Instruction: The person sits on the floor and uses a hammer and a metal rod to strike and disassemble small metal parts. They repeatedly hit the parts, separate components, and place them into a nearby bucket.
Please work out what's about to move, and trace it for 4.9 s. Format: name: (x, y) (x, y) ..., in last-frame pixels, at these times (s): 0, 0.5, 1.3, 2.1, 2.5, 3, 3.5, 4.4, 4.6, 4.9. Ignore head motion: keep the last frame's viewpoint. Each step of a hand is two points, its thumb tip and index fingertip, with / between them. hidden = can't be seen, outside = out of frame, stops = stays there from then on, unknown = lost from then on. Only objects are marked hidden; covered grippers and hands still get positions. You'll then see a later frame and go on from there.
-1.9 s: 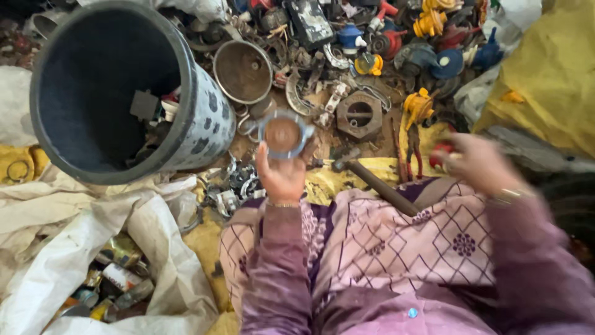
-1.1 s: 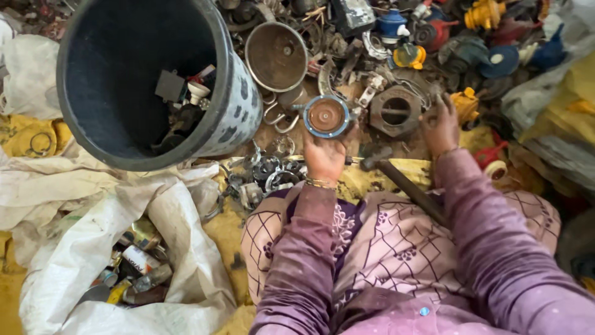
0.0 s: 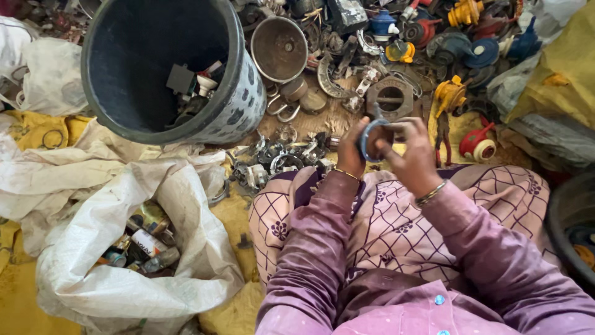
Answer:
blue metal gas regulator body: (374, 140) (370, 157) (359, 177) (354, 186) (356, 185) (357, 184) (352, 187) (324, 172) stops
brown round diaphragm disc: (378, 140) (371, 162) (358, 186) hidden hidden hidden hidden (302, 251) (339, 227) (390, 127)
left hand: (361, 123)/(370, 120) (363, 132)/(372, 134) (364, 150)/(371, 156) (363, 159)/(365, 167) (359, 158)/(362, 164) (359, 161)/(364, 166) (351, 160)/(358, 166) (307, 154)/(317, 156) (302, 155)/(313, 156) (304, 158)/(316, 156)
right hand: (380, 141)/(394, 128) (387, 155)/(391, 150) (374, 182)/(371, 176) (360, 201)/(361, 191) (348, 213)/(361, 201) (353, 205)/(360, 193) (355, 204)/(353, 197) (329, 250)/(330, 240) (358, 215)/(358, 210) (435, 134)/(430, 134)

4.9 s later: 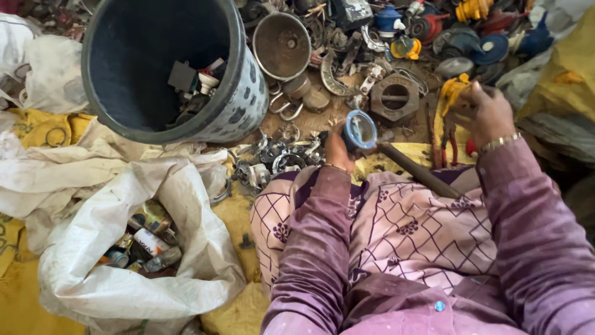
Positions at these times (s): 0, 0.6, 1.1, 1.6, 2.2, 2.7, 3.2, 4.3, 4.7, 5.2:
blue metal gas regulator body: (359, 131) (343, 134) (374, 158) (426, 152) (427, 140) (423, 140) (412, 152) (365, 115) (372, 104) (370, 107)
wooden-handled hammer: (411, 167) (411, 167) (411, 167) (411, 167) (411, 167) (411, 167) (411, 167) (381, 158) (403, 148) (475, 66)
red-handled metal pliers: (448, 141) (448, 141) (448, 141) (411, 153) (380, 163) (348, 155) (383, 169) (361, 137) (361, 128) (360, 128)
left hand: (342, 120)/(354, 118) (356, 138)/(334, 122) (371, 168)/(380, 127) (396, 155)/(389, 148) (386, 153)/(387, 156) (339, 180)/(345, 159) (370, 197)/(370, 181) (360, 153)/(350, 148) (357, 141)/(353, 139) (354, 143)/(350, 142)
right hand: (474, 89)/(468, 91) (394, 162)/(421, 127) (361, 185)/(380, 141) (452, 150)/(433, 139) (462, 148)/(432, 131) (444, 137)/(428, 132) (422, 143)/(420, 144) (402, 177)/(405, 170) (420, 174)/(433, 167) (449, 105)/(457, 112)

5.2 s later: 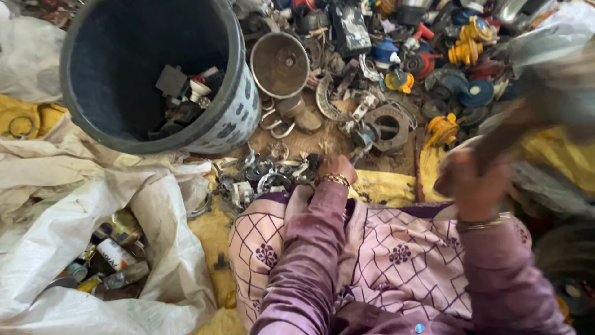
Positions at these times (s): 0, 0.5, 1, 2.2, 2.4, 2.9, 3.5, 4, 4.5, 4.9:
blue metal gas regulator body: (366, 135) (364, 129) (357, 133) (357, 129) (356, 130) (351, 129) (353, 129) (354, 128) (352, 131) (353, 136)
wooden-handled hammer: (509, 130) (428, 122) (386, 142) (409, 101) (562, 64) (381, 139) (512, 92) (460, 71) (384, 140) (451, 90)
right hand: (451, 148)/(457, 156) (419, 151)/(420, 163) (387, 158)/(401, 176) (408, 129)/(410, 152) (510, 80)/(489, 99) (374, 156)/(378, 175) (435, 111)/(439, 120) (442, 122)/(440, 144) (382, 150)/(394, 169) (445, 125)/(442, 149)

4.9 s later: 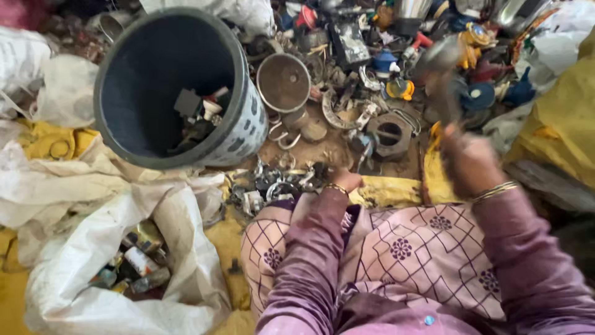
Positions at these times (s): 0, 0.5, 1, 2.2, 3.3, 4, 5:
wooden-handled hammer: (446, 98) (433, 127) (480, 70) (459, 110) (383, 150) (533, 72) (464, 109)
right hand: (450, 128)/(448, 152) (413, 146)/(425, 161) (450, 110)/(449, 128) (419, 127)/(431, 131) (381, 168)/(397, 168) (511, 108)/(486, 105) (431, 131)/(433, 134)

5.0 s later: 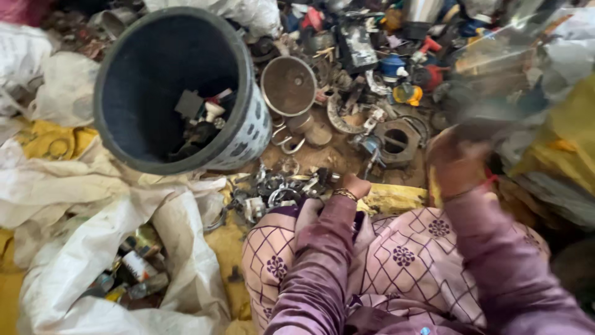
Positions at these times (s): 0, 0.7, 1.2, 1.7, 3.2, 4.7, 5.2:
blue metal gas regulator body: (371, 145) (377, 147) (372, 151) (438, 126) (488, 177) (379, 151) (379, 149)
wooden-handled hammer: (479, 126) (542, 84) (485, 167) (415, 230) (415, 230) (419, 220) (577, 125)
red-handled metal pliers: (366, 168) (363, 169) (362, 171) (392, 161) (426, 190) (366, 168) (366, 167)
left hand: (366, 186)/(359, 180) (359, 186)/(351, 180) (361, 183)/(354, 176) (390, 178)/(387, 152) (420, 209)/(410, 199) (363, 183)/(356, 187) (365, 179)/(360, 185)
right hand: (438, 142)/(440, 144) (508, 130)/(489, 157) (468, 206)/(459, 220) (437, 219)/(450, 223) (487, 181)/(509, 158) (409, 218)/(402, 219) (519, 147)/(508, 148)

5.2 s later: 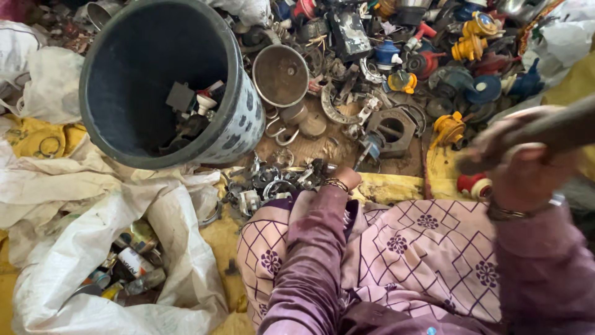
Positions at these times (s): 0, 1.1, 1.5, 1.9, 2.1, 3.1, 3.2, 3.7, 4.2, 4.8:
blue metal gas regulator body: (372, 144) (367, 136) (369, 139) (366, 141) (363, 138) (369, 133) (368, 133) (357, 140) (367, 131) (367, 139)
wooden-handled hammer: (549, 133) (409, 146) (509, 73) (396, 149) (401, 146) (414, 110) (482, 74) (392, 145) (582, 52) (395, 142)
left hand: (357, 175)/(353, 180) (359, 176)/(353, 175) (358, 179)/(350, 175) (355, 177)/(349, 174) (353, 175)/(347, 172) (354, 172)/(351, 171) (353, 171)/(350, 171) (345, 168)/(344, 170) (354, 168)/(349, 168) (350, 175)/(344, 173)
right hand: (505, 145)/(495, 145) (402, 161)/(420, 181) (494, 108)/(479, 127) (400, 157)/(410, 169) (407, 159)/(416, 182) (425, 140)/(425, 156) (464, 117)/(458, 133) (392, 158)/(404, 179) (533, 98)/(506, 108) (397, 156)/(406, 182)

